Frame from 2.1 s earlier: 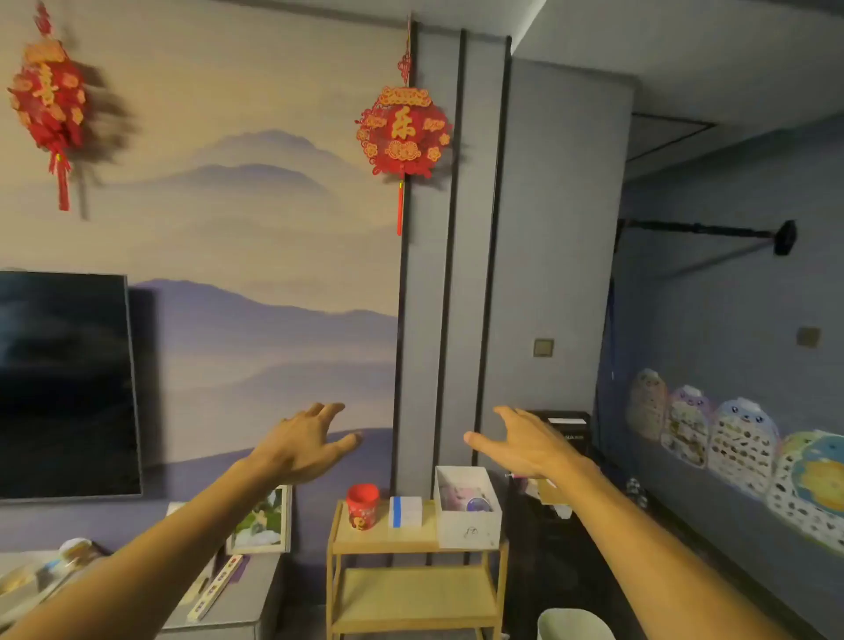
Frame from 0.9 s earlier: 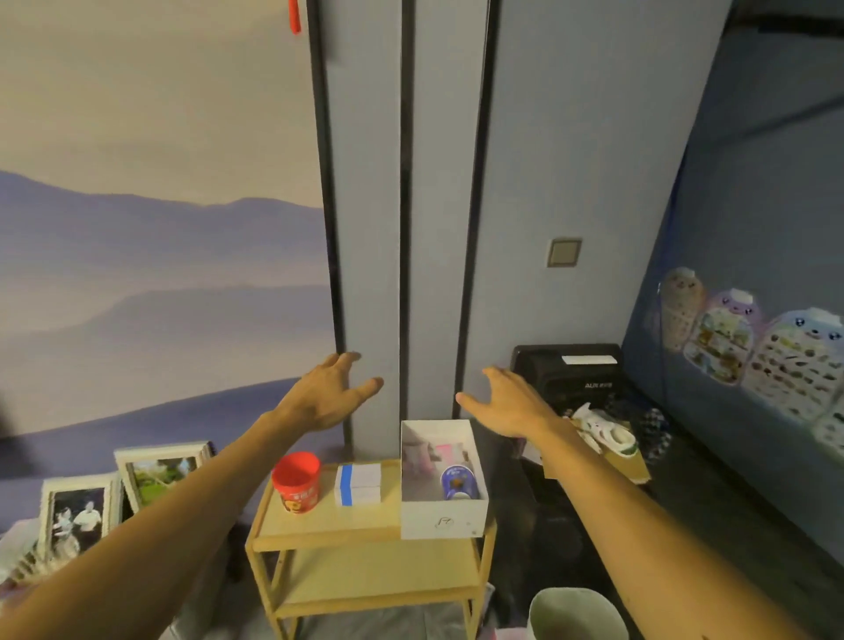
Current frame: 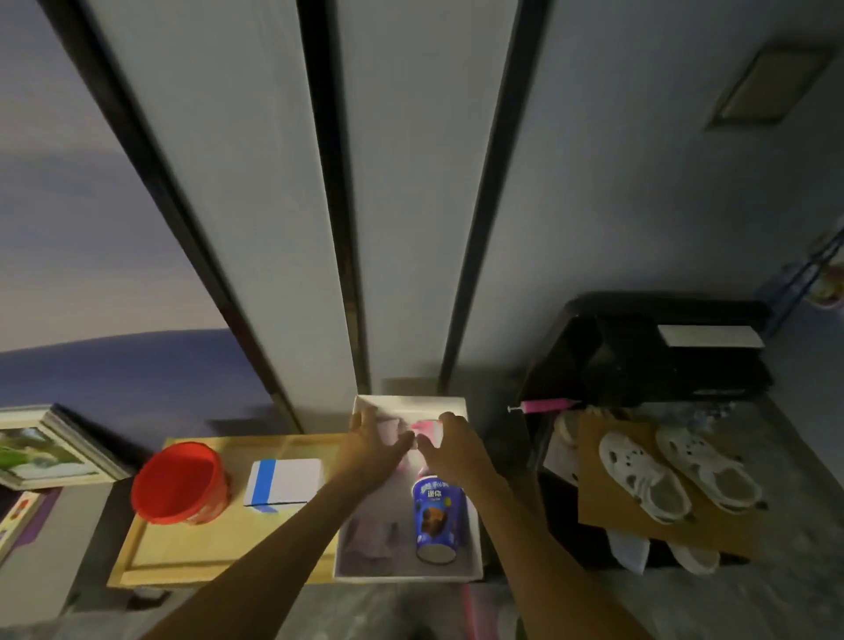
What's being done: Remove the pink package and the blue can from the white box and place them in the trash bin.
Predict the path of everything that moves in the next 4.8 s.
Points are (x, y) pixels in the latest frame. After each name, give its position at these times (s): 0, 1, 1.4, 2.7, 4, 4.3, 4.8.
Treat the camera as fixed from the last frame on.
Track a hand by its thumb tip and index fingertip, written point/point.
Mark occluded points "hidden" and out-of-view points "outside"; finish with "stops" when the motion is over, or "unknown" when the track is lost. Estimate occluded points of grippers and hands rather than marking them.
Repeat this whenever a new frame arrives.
pale pink packet: (386, 430) (387, 406) (444, 410) (545, 628) hidden hidden hidden
bright pink packet: (426, 433) (434, 409) (517, 436) outside hidden hidden hidden
pale pink packet: (372, 537) (372, 537) (372, 537) (372, 537) (372, 537) (372, 537) (379, 521)
left hand: (415, 427)/(381, 407) (399, 422)/(393, 391) (450, 453)/(440, 396) outside/(550, 612) (457, 525)/(425, 457) (402, 506)/(377, 457) (403, 519)/(375, 502)
right hand: (416, 431)/(441, 414) (419, 416)/(448, 394) (488, 443)/(535, 425) outside (535, 548)/(588, 499) (443, 504)/(479, 470) (408, 510)/(453, 487)

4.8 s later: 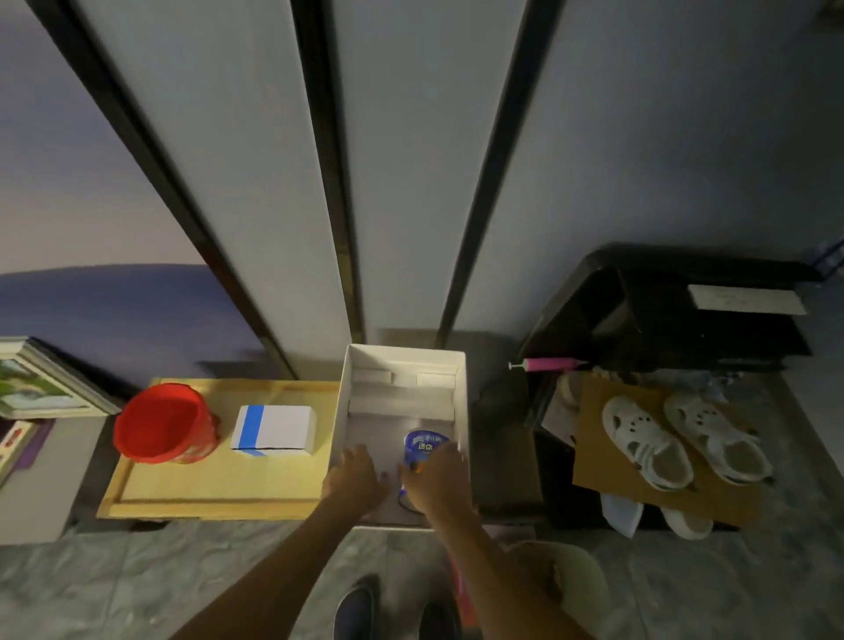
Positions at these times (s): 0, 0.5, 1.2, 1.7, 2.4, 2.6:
pale pink packet: (368, 470) (376, 456) (469, 380) (655, 562) (544, 589) (543, 589)
blue snack can: (422, 461) (420, 450) (556, 401) (728, 630) (576, 634) (567, 630)
left hand: (394, 470)/(365, 452) (393, 453)/(373, 463) (477, 396)/(467, 383) (661, 602)/(638, 544) (541, 577)/(543, 584) (551, 605)/(549, 572)
right hand: (399, 463)/(446, 442) (397, 452)/(439, 436) (528, 407)/(596, 378) (691, 627)/(753, 622) (554, 625)/(590, 630) (552, 627)/(577, 624)

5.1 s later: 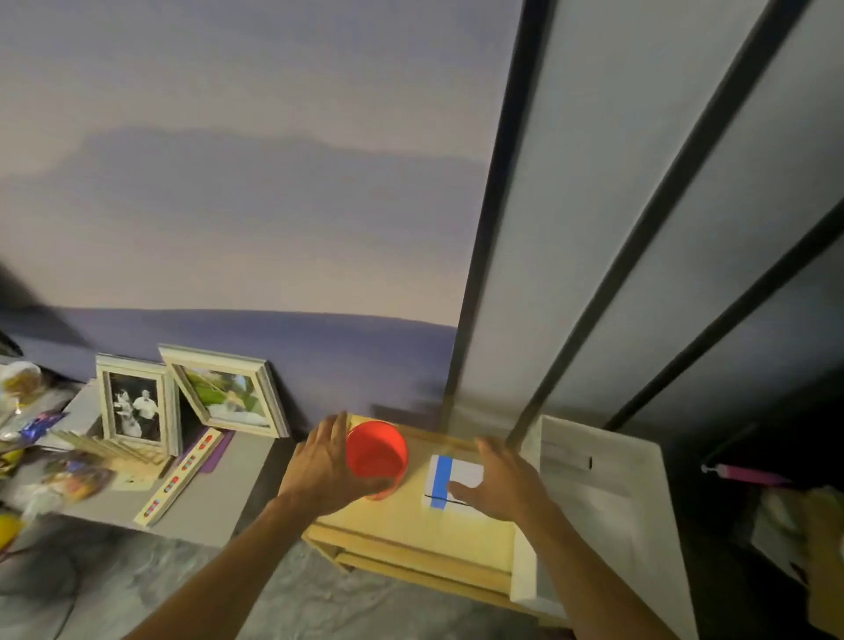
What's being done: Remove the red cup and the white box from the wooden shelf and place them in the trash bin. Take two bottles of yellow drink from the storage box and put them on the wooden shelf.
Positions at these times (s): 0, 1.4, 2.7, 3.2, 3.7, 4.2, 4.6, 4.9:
red cup: (377, 457) (602, 455) outside outside outside hidden hidden hidden
small white box with blue stripe: (452, 483) (714, 526) outside outside outside hidden hidden hidden
left hand: (399, 481)/(345, 407) (609, 509)/(586, 354) outside outside outside unknown
right hand: (448, 481)/(475, 437) (694, 546)/(804, 514) outside outside outside unknown

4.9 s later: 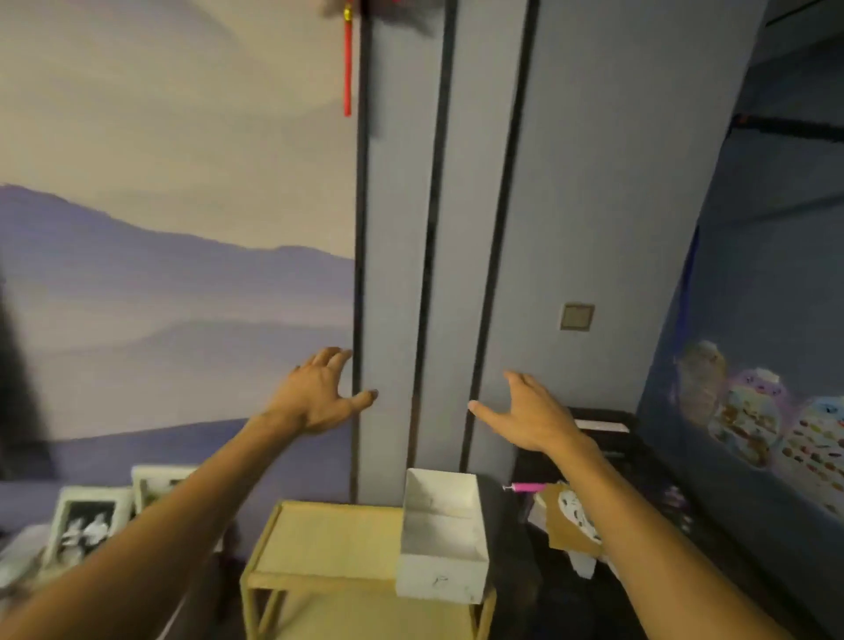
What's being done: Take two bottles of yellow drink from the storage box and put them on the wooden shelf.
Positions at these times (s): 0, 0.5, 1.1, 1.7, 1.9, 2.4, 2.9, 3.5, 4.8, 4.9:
yellow drink bottle: hidden hidden hidden hidden outside outside outside outside (39, 464) (82, 459)
yellow drink bottle: hidden hidden hidden hidden outside outside outside outside (59, 476) (102, 472)
left hand: (379, 387)/(350, 346) outside outside outside outside outside outside outside (47, 482)/(45, 451) (91, 479)/(84, 449)
right hand: (469, 403)/(508, 369) (2, 459)/(87, 392) outside outside outside outside outside outside (63, 482)/(98, 464) (101, 479)/(132, 463)

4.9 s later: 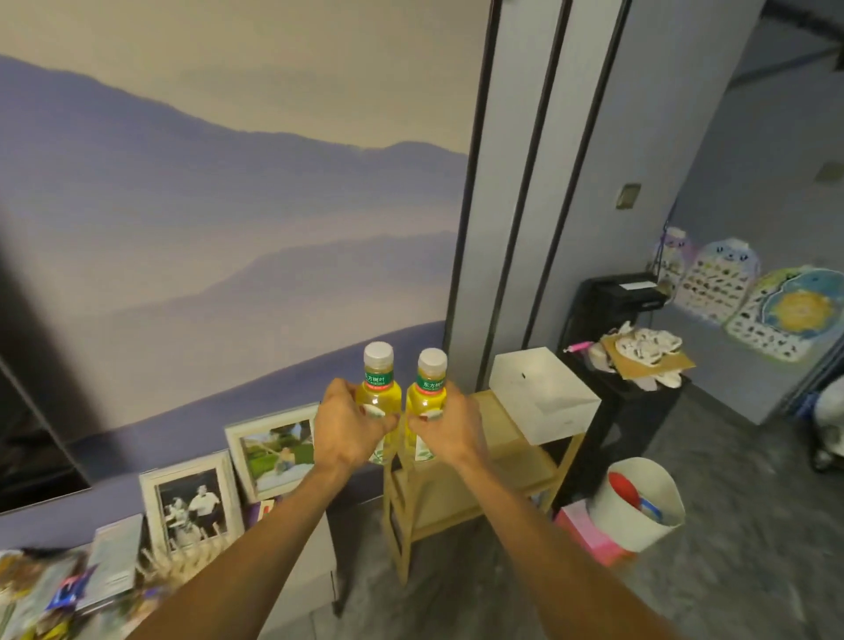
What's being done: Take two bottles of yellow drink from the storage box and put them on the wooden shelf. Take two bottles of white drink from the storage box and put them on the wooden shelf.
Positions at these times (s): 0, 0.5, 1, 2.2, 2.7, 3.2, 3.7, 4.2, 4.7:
yellow drink bottle: (378, 400) (410, 352) (407, 388) (414, 390) stops
yellow drink bottle: (427, 401) (445, 355) (433, 383) stops
left hand: (400, 414)/(363, 392) (424, 358)/(398, 355) (418, 398)/(400, 396) (411, 364)/(377, 350) (397, 306)/(344, 280) (164, 488)/(34, 478) outside outside outside
right hand: (404, 413)/(422, 391) (433, 362)/(442, 357) (424, 395)/(430, 390) (435, 357)/(448, 336) (436, 301)/(443, 266) (261, 412)/(252, 337) outside outside outside

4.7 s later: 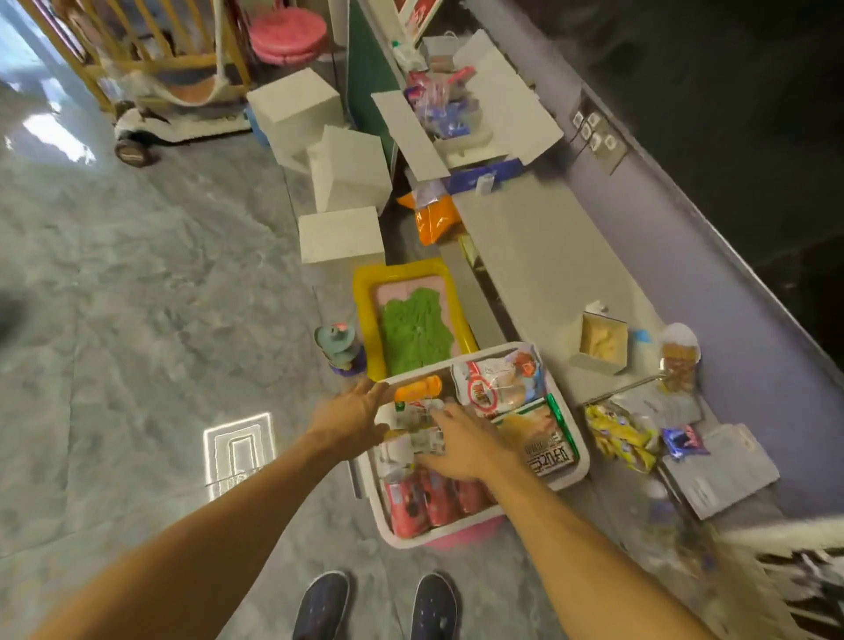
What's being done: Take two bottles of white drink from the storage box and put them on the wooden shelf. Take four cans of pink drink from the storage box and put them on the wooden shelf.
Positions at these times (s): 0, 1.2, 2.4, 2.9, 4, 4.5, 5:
white drink bottle with green label: (406, 414) (625, 303) hidden hidden outside hidden hidden
white drink bottle with green label: (410, 447) (801, 385) hidden hidden hidden hidden hidden
left hand: (390, 430)/(392, 385) (635, 336)/(631, 273) unknown
right hand: (416, 452)/(432, 405) (684, 411)/(763, 363) unknown

